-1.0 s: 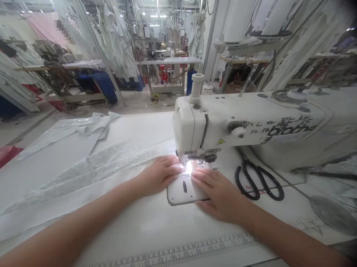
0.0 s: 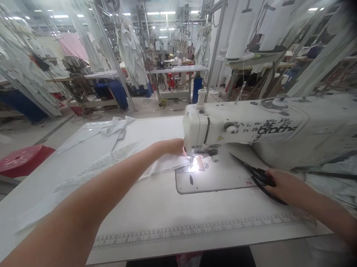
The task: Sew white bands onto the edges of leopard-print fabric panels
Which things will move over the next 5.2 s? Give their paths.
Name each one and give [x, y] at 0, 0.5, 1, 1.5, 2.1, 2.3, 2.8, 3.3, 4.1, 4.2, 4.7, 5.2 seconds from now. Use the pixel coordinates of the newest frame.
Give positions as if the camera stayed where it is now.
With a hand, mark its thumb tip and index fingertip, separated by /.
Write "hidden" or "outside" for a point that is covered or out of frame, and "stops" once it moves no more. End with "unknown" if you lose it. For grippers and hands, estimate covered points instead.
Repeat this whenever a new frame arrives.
black scissors: [259, 177] [216, 207] [218, 261] [227, 231] [223, 229] [237, 219] [262, 182] stops
leopard-print panel with white band: [114, 167] [105, 182] [87, 224] [102, 219] [103, 217] [103, 213] [101, 221] outside outside outside outside outside
left hand: [187, 156]/[193, 149] [169, 178]/[168, 172] [183, 234]/[181, 230] [185, 226]/[182, 217] [182, 240]/[187, 217] [173, 234]/[179, 216] [178, 245]/[183, 221] outside outside outside unknown
right hand: [262, 183]/[265, 181] [215, 228]/[221, 211] outside [224, 255]/[240, 245] [223, 249]/[246, 252] [232, 234]/[251, 237] [217, 247]/[213, 232] outside outside outside outside outside

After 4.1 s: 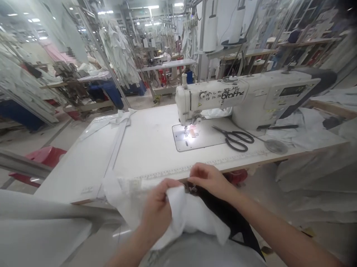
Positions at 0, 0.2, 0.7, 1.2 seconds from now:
leopard-print panel with white band: [176, 211] [167, 221] [165, 225] [159, 230]
left hand: [180, 197]/[184, 194] [164, 189]/[169, 178] [154, 218]/[162, 214] [139, 209]/[140, 200]
right hand: [186, 190]/[190, 186] [176, 197]/[179, 199] [173, 193]/[181, 202] [180, 205]/[184, 207]

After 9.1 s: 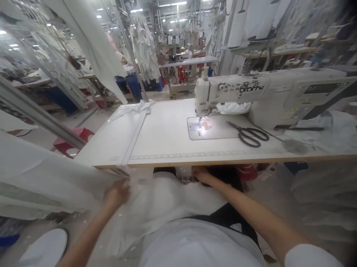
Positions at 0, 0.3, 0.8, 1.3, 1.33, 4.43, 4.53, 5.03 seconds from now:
leopard-print fabric panel: [162, 200] [164, 201] [163, 210] [150, 146] [152, 146] [166, 146] stops
white fabric band: hidden hidden hidden hidden hidden [144, 80] [211, 169] [242, 183]
left hand: [139, 183]/[139, 181] [158, 183]/[160, 180] unknown
right hand: [188, 173]/[188, 174] [175, 182]/[175, 180] [181, 206]/[184, 198] [176, 110]/[169, 106] [180, 115]/[173, 110] [226, 177]/[220, 167] [238, 162]/[232, 144] [267, 190]/[260, 192]

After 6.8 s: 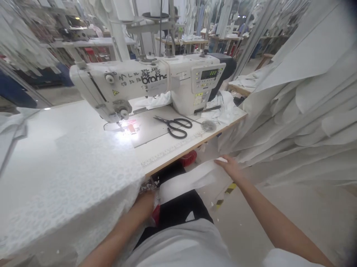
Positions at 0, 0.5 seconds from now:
white fabric band: [187, 180] [133, 184]
right hand: [214, 161]/[216, 163] [135, 217]/[136, 206]

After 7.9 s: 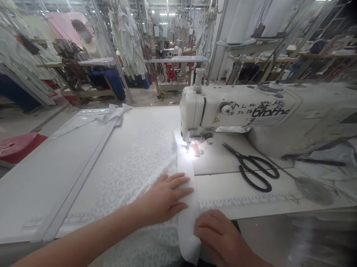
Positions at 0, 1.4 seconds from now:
white fabric band: [188, 197] [193, 219]
left hand: [185, 206]/[195, 192] [189, 249]/[199, 244]
right hand: [203, 235]/[196, 241] [203, 254]/[193, 243]

